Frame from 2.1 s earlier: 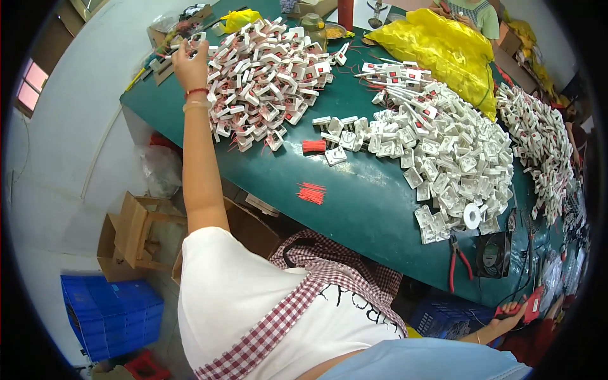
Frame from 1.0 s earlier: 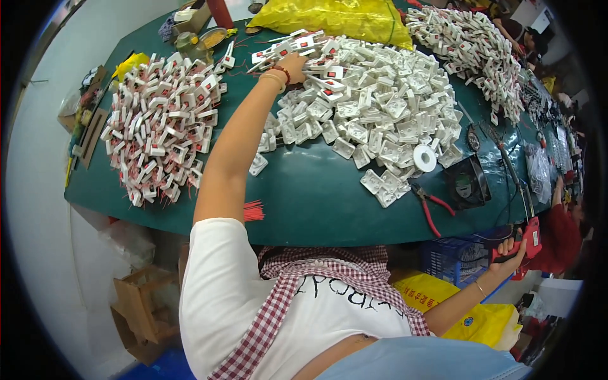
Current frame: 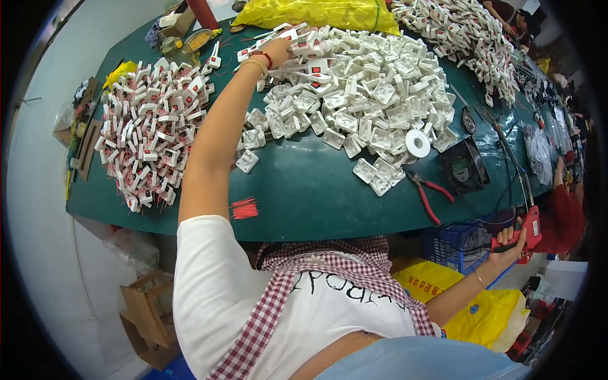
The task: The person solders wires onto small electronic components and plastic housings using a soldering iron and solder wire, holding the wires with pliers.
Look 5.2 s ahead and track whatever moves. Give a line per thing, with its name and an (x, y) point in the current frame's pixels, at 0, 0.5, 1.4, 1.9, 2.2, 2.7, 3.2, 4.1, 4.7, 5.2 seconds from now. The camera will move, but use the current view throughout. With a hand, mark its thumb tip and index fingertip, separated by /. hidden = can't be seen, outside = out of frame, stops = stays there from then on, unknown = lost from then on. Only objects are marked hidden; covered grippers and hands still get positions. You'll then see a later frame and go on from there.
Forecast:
red soldering gun: (534, 227) (536, 231) (532, 227) (533, 232) (529, 235) (528, 229) (527, 233) (532, 230) (525, 227) (462, 209)
white switch housing with stem: hidden (335, 192) (301, 209) (301, 209) (301, 209) (302, 207) (303, 205) (306, 215) (298, 219) (306, 211)
white switch housing with stem: hidden (338, 211) (324, 211) stops
white switch housing with stem: hidden (358, 204) (347, 199) (350, 209) (344, 215) stops
left hand: (290, 55)/(291, 50) (323, 171)/(335, 173) (284, 185)/(306, 181) (331, 182)/(339, 181) (332, 183)/(346, 181) (343, 207)/(347, 187) (302, 185)/(308, 168) (294, 215)/(310, 209) (304, 215)/(303, 211) (305, 215)/(307, 210)

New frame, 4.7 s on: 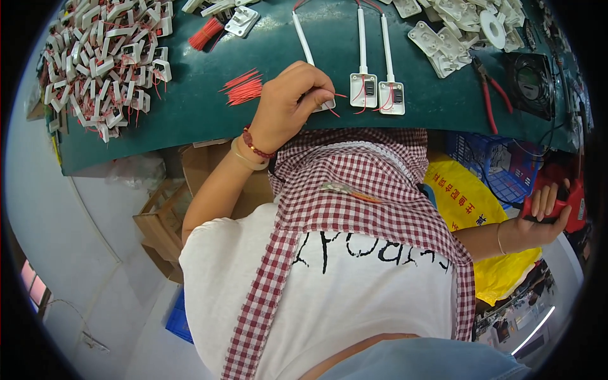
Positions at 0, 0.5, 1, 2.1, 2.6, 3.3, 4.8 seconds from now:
red soldering gun: (576, 202) (543, 147) (492, 130) (467, 97) (463, 93) (474, 96) (529, 139)
white switch housing with stem: (323, 101) (335, 90) (299, 90) (330, 93) (331, 94) (331, 99) hidden
left hand: (329, 94)/(328, 88) (331, 93)/(334, 87) (306, 84)/(305, 80) (318, 90)/(319, 85) (319, 90)/(318, 86) (320, 95)/(319, 90) (336, 96)/(350, 92)
right hand: (567, 209)/(565, 177) (536, 179)/(509, 138) (489, 158)/(463, 137) (472, 123)/(445, 128) (471, 117)/(448, 130) (483, 119)/(452, 123) (519, 155)/(503, 141)

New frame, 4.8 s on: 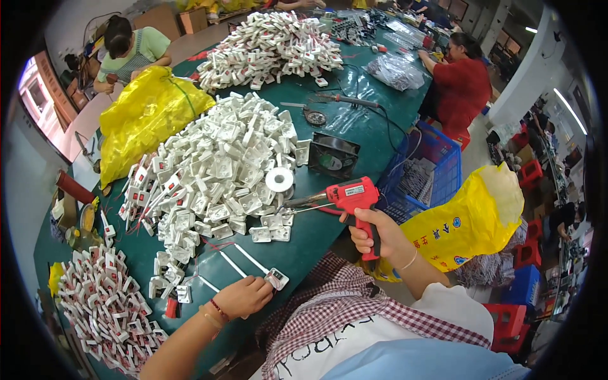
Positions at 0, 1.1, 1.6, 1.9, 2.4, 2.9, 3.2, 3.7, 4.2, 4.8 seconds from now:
red soldering gun: (352, 195) (365, 190) (364, 190) (364, 189) (369, 186) (347, 213) (346, 210) (338, 227) (339, 226) (330, 238)
left hand: (260, 299)/(265, 291) (256, 298)/(266, 291) (252, 304)/(266, 287) (256, 299)/(266, 287) (263, 288)/(263, 283) (264, 282)/(263, 279) (273, 280)/(269, 278) (259, 288)/(257, 285) (267, 289)/(266, 284) (264, 293)/(262, 291)
right hand: (358, 211)/(345, 220) (369, 202)/(354, 210) (368, 200)/(353, 209) (370, 199)/(354, 207) (377, 196)/(358, 206) (355, 224)/(344, 234) (356, 223)/(344, 233) (347, 240)/(339, 248) (347, 238)/(341, 248) (339, 249)/(336, 262)

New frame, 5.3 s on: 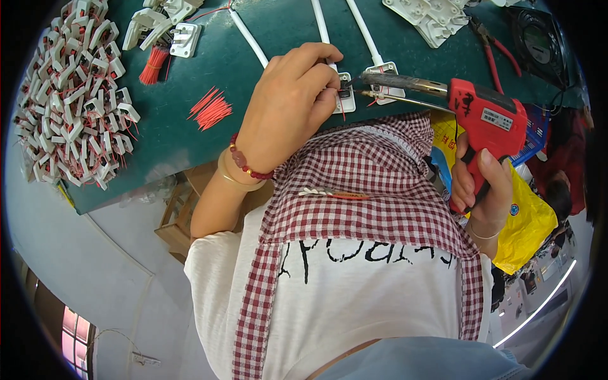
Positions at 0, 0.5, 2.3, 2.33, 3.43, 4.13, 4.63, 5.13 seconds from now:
red soldering gun: (485, 115) (494, 115) (530, 127) (530, 128) (524, 119) (526, 128) (506, 122) (502, 119)
right hand: (487, 145)/(460, 145) (498, 145)/(464, 136) (528, 151)/(502, 132) (528, 151)/(501, 133) (508, 151)/(489, 122) (508, 161)/(493, 130) (496, 162)/(479, 140) (495, 158)/(482, 147)

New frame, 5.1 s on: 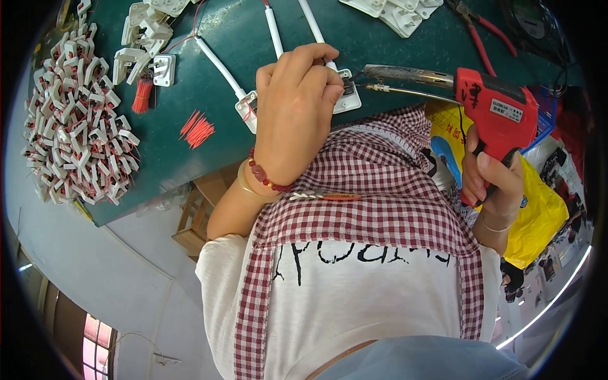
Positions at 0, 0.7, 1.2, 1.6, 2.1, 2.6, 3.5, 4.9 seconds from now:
red soldering gun: (493, 106) (502, 106) (505, 102) (514, 90) (535, 91) (534, 86) (458, 72) (449, 63)
white switch housing with stem: (248, 109) (248, 109) (248, 109) (248, 109) (248, 109) (248, 109) (267, 107) (281, 100)
white switch housing with stem: (346, 90) (342, 79) (339, 70) stops
short red wire: hidden hidden hidden hidden hidden (199, 104) (281, 101) (285, 98)
right hand: (486, 153)/(473, 139) (494, 151)/(472, 126) (496, 145)/(474, 120) (505, 134)/(481, 105) (522, 130)/(502, 97) (518, 131)/(494, 91) (455, 142)/(433, 107) (442, 133)/(437, 114)

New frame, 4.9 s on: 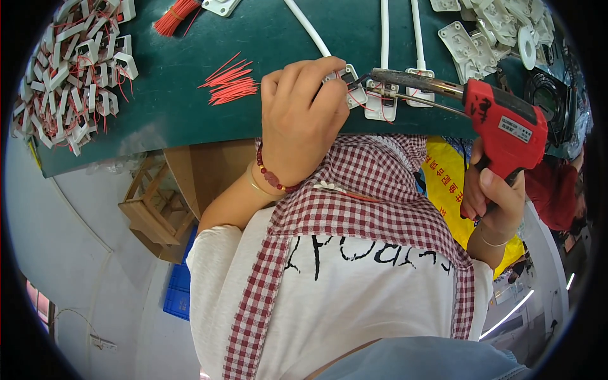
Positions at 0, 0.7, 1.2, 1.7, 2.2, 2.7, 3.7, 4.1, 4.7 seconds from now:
red soldering gun: (503, 122) (501, 124) (511, 123) (525, 143) (504, 154) (503, 152) (509, 153) (518, 153) (528, 160)
short red wire: (346, 86) (346, 88) hidden hidden hidden hidden hidden (313, 97) (313, 97)
short red wire: hidden hidden hidden hidden (364, 85) (367, 84) (364, 78) (354, 95) hidden
right hand: (490, 167)/(476, 150) (488, 169)/(474, 151) (496, 170)/(477, 138) (509, 182)/(490, 153) (493, 190)/(476, 166) (488, 188)/(475, 172) (496, 187)/(476, 161) (503, 184)/(488, 155) (512, 191)/(496, 163)

